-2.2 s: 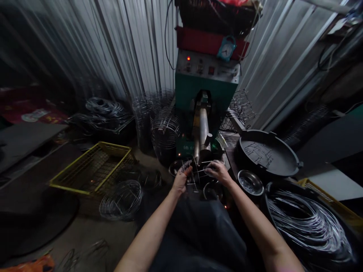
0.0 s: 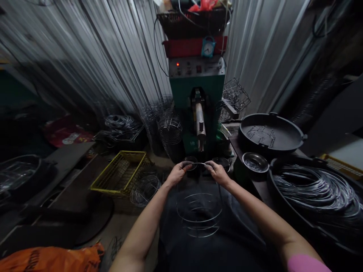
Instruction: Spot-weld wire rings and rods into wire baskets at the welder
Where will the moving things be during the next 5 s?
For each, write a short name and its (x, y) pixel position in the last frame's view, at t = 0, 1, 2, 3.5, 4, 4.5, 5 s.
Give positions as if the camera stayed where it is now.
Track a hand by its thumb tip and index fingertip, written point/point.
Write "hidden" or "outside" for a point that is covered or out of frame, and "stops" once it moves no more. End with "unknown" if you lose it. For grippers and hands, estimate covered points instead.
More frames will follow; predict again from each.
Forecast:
round wire basket with handle: (199, 204) (204, 194) (204, 187) (203, 190) (201, 188) stops
left hand: (192, 166)/(194, 164) (194, 159)/(199, 156) (194, 157)/(198, 154) (194, 156)/(198, 155) (196, 154)/(197, 153) (177, 196)/(186, 203) (183, 196)/(183, 195)
right hand: (206, 166)/(204, 166) (208, 158)/(204, 157) (208, 154)/(204, 153) (208, 155)/(205, 153) (211, 152)/(210, 158) (252, 165)/(252, 161) (233, 158)/(231, 158)

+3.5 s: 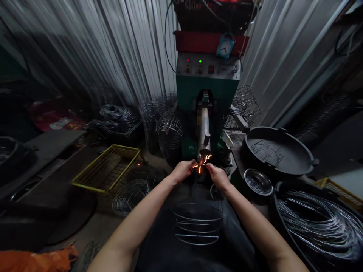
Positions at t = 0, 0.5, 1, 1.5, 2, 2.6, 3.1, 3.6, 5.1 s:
round wire basket with handle: (197, 212) (196, 210) (195, 206) (194, 204) (189, 210) (187, 217) (187, 215) (189, 216) (189, 196)
small wire piece: hidden hidden hidden hidden hidden hidden hidden (258, 180) (206, 181)
left hand: (192, 169)/(197, 168) (195, 167)/(196, 165) (166, 217)/(176, 225) (174, 216)/(174, 214) (166, 222)/(167, 223) (163, 231)/(163, 230) (175, 231)/(171, 226) (179, 227)/(177, 222) (187, 204)/(183, 199)
right hand: (208, 169)/(205, 166) (213, 167)/(211, 173) (255, 184)/(254, 179) (235, 175)/(233, 174) (213, 184)/(209, 183) (217, 187)/(213, 184) (254, 185)/(253, 185) (255, 180)/(253, 180) (208, 180)/(207, 186)

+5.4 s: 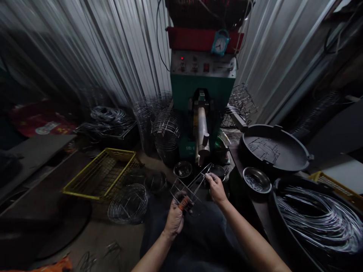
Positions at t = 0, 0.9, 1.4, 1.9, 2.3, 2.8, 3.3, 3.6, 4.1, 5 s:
round wire basket with handle: (189, 190) (187, 183) (185, 184) (183, 185) (183, 181) (184, 179) (187, 193) (180, 207) (185, 205) (187, 212)
small wire piece: hidden hidden hidden hidden hidden hidden hidden (250, 182) (207, 194) (203, 195)
left hand: (188, 199)/(184, 194) (188, 189)/(183, 184) (187, 186)/(182, 182) (190, 219)/(188, 196) (183, 205)/(191, 195) (185, 205)/(191, 198) (191, 229)/(196, 221) (182, 228)/(181, 223) (175, 208)/(175, 211) (183, 224)/(182, 221)
right hand: (206, 174)/(205, 180) (200, 192)/(197, 190) (199, 193)/(195, 192) (217, 192)/(214, 186) (254, 184)/(253, 181) (253, 183)/(252, 183) unknown

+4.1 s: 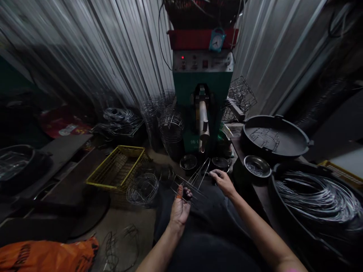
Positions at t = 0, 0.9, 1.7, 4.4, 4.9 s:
round wire basket with handle: (191, 184) (192, 189) (193, 166) hidden hidden
small wire piece: (209, 174) (206, 175) (205, 154) hidden hidden
left hand: (182, 186)/(183, 188) (189, 197)/(189, 196) (190, 171)/(189, 172) outside (148, 197)/(146, 190)
right hand: (210, 172)/(210, 177) (208, 174)/(208, 180) (207, 155)/(207, 159) unknown

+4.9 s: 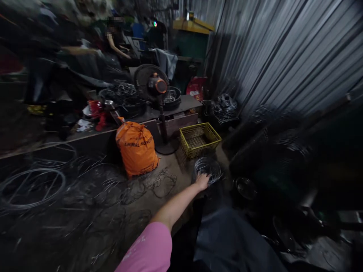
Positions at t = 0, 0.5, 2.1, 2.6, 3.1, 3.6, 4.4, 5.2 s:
round wire basket: (206, 171) (217, 169) hidden hidden hidden (280, 248) (260, 250) (266, 231)
curved wire handle: hidden hidden hidden hidden hidden outside outside (316, 271)
left hand: (210, 185)/(212, 178) (215, 159)/(215, 159) unknown
right hand: outside outside/(295, 270) unknown

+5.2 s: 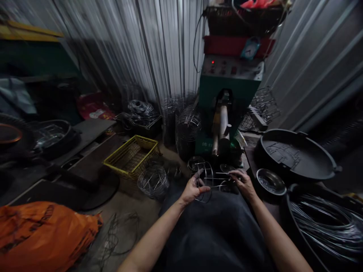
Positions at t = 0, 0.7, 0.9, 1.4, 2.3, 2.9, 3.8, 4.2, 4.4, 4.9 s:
round wire basket: (202, 182) (208, 163) (208, 162) (208, 163) (207, 166) (208, 164) (206, 163) (208, 179) (204, 182) (193, 183)
curved wire handle: (222, 180) (224, 165) (224, 163) (225, 161) (225, 164) (226, 162) (224, 160) (232, 162) (232, 161) (225, 165)
left hand: (211, 188)/(203, 170) (216, 170)/(207, 155) (216, 167)/(208, 154) (217, 165)/(210, 153) (212, 161)/(209, 155) (214, 156)/(211, 154) (214, 153)/(211, 151) (200, 162)/(201, 164) (191, 166)/(200, 168) (198, 212)/(202, 203)
right hand: (231, 175)/(229, 174) (230, 161)/(227, 162) (230, 160)/(227, 160) (231, 158)/(228, 159) (229, 166)/(228, 164) (231, 160)/(230, 161) (231, 156)/(230, 158) (243, 180)/(241, 180) (244, 182)/(241, 184) (233, 193)/(231, 194)

